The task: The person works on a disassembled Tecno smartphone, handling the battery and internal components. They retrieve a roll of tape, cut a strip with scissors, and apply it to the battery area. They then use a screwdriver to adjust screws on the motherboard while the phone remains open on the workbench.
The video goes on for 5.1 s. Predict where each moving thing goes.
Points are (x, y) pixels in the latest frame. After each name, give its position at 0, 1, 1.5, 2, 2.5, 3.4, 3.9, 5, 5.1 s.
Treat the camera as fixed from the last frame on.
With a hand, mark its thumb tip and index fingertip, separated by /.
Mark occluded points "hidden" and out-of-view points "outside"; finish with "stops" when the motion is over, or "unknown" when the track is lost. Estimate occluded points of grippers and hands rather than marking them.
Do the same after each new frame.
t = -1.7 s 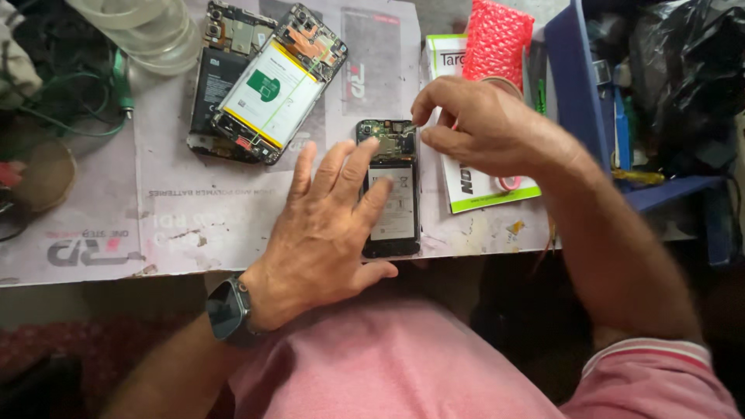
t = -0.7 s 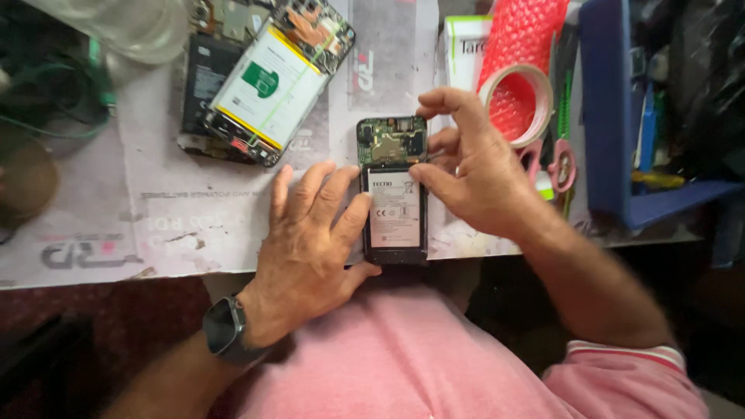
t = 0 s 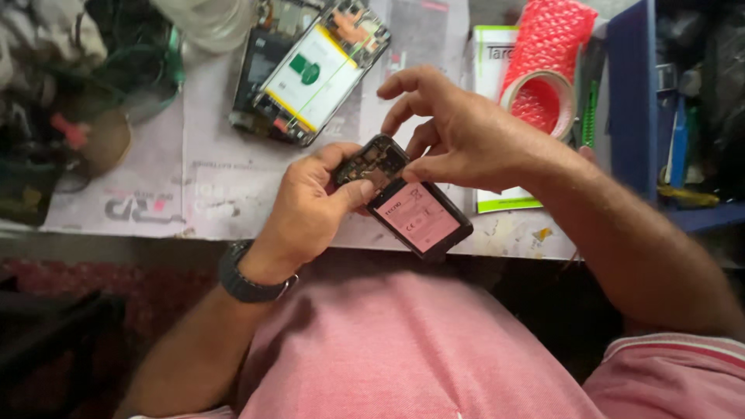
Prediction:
opened Tecno smartphone: (403, 197) (406, 180) (401, 176) (396, 176) (411, 157) stops
left hand: (370, 188)/(377, 162) (368, 249)/(333, 186) (366, 239)/(332, 187) (366, 234)/(326, 183) (352, 234)/(334, 199) (339, 226)/(337, 206) (332, 210)/(340, 196) (355, 213)/(353, 199) (351, 210)/(350, 196)
right hand: (412, 177)/(388, 95) (415, 162)/(380, 96) (397, 163)/(369, 89) (390, 164)/(355, 92) (397, 213)/(392, 204) (365, 198)/(371, 193) (382, 198)/(380, 195) (476, 202)/(467, 174) (441, 201)/(434, 187)

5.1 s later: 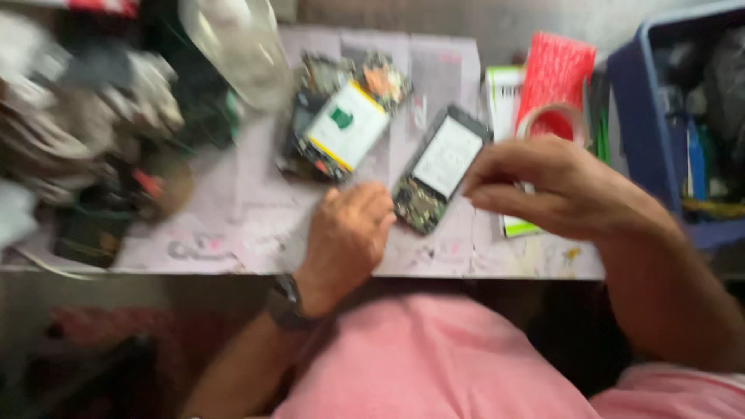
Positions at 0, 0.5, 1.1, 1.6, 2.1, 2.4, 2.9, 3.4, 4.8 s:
left hand: (390, 217)/(389, 203) (377, 212)/(383, 207) (378, 219)/(385, 211) (376, 221)/(385, 209) (386, 223)/(396, 202) (386, 223)/(396, 202) (390, 221)/(394, 201) (387, 228)/(394, 202) (423, 228)/(429, 209)
right hand: (479, 203)/(471, 191) (414, 197)/(412, 190) (409, 202)/(404, 201) (412, 203)/(410, 202) (411, 202)/(410, 203) (408, 201)/(404, 201) (412, 204)/(407, 198) (429, 234)/(410, 211) (703, 154)/(713, 141)

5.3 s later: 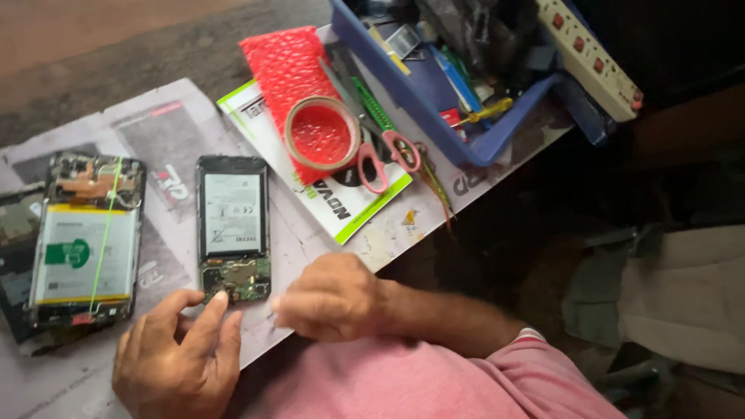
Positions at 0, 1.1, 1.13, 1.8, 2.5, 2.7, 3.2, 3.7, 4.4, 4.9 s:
yellow-handled screwdriver: (483, 114) (483, 114) (483, 114) (480, 147) (313, 252) (306, 252) (299, 258) (296, 259) (293, 267) (281, 269)
left hand: (234, 314)/(222, 297) (223, 320)/(207, 301) (223, 320)/(207, 301) (204, 336)/(183, 317) (192, 330)/(176, 306) (192, 328)/(176, 303) stops
right hand: (278, 318)/(278, 298) (467, 162)/(473, 158) (469, 151)/(475, 146) (433, 174)/(429, 158) (245, 282)/(229, 273) (239, 284)/(222, 273) (234, 287)/(219, 276) (240, 287)/(221, 277) (236, 284)/(216, 274) (235, 285)/(213, 276)

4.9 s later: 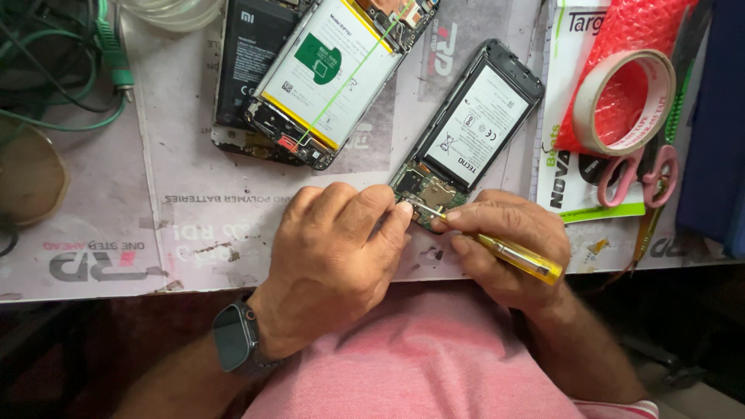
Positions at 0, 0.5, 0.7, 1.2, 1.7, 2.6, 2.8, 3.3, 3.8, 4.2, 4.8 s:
yellow-handled screwdriver: (492, 243) (490, 246) (491, 247) (493, 245) (492, 240) (546, 254) (545, 190) (563, 191) stops
right hand: (458, 231)/(456, 212) (459, 235)/(454, 215) (460, 237)/(456, 217) (463, 230)/(459, 214) (461, 230)/(458, 210) (525, 213)/(529, 209) (562, 184)/(541, 172) (428, 239)/(408, 196) (424, 237)/(414, 199) (423, 235)/(413, 202) (466, 186)/(480, 182)

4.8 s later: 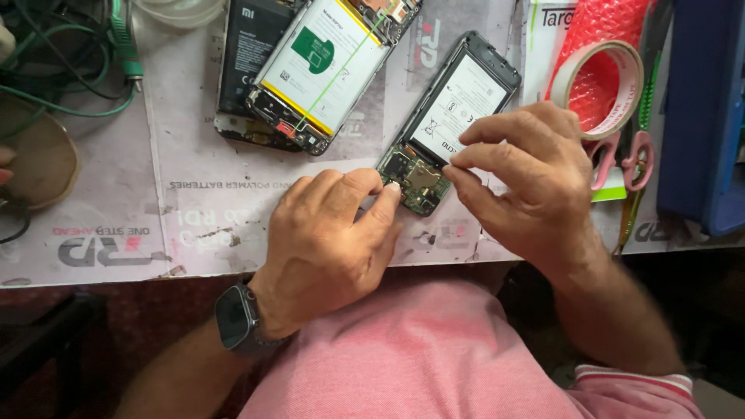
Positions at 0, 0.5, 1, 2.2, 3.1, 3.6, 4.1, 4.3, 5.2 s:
opened Tecno smartphone: (449, 123) (449, 123) (452, 151) (459, 208) (447, 222) (460, 221) (451, 216) (456, 225) (440, 175)
yellow-handled screwdriver: (552, 171) (552, 171) (552, 171) (552, 171) (552, 171) (552, 171) (552, 171) (552, 171) (531, 204)
left hand: (395, 226)/(396, 189) (386, 213)/(377, 202) (397, 235)/(375, 216) (428, 243)/(427, 163) (434, 181)/(433, 163) (425, 208)/(436, 133) (422, 224)/(423, 149) (414, 234)/(433, 149) (400, 233)/(374, 174)
right hand: (454, 168)/(465, 162) (481, 180)/(440, 136) (470, 146)/(396, 125) (478, 218)/(468, 172) (454, 234)/(447, 187) (483, 197)/(452, 167) (440, 176)/(433, 183) (426, 195)/(442, 165) (502, 176)/(523, 156)

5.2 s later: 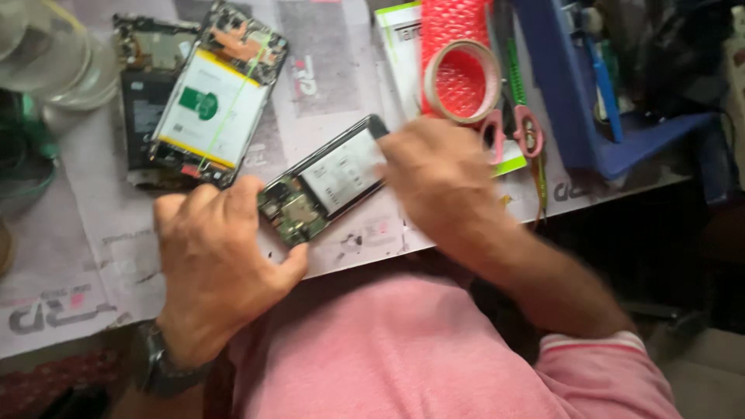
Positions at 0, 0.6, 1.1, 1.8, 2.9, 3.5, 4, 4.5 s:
yellow-handled screwdriver: (405, 190) (382, 215) (343, 181) (334, 192) (334, 194) (335, 189) (337, 192) (337, 197)
left hand: (305, 243)/(260, 194) (278, 254)/(258, 211) (262, 248)/(252, 211) (258, 240)/(251, 218) (259, 240)/(254, 221) stops
right hand: (379, 169)/(386, 147) (365, 223)/(361, 192) (327, 197)/(316, 175) (316, 202)/(304, 188) (318, 205)/(306, 191) (319, 203)/(306, 188) (322, 205)/(312, 187) (321, 211)/(310, 192)

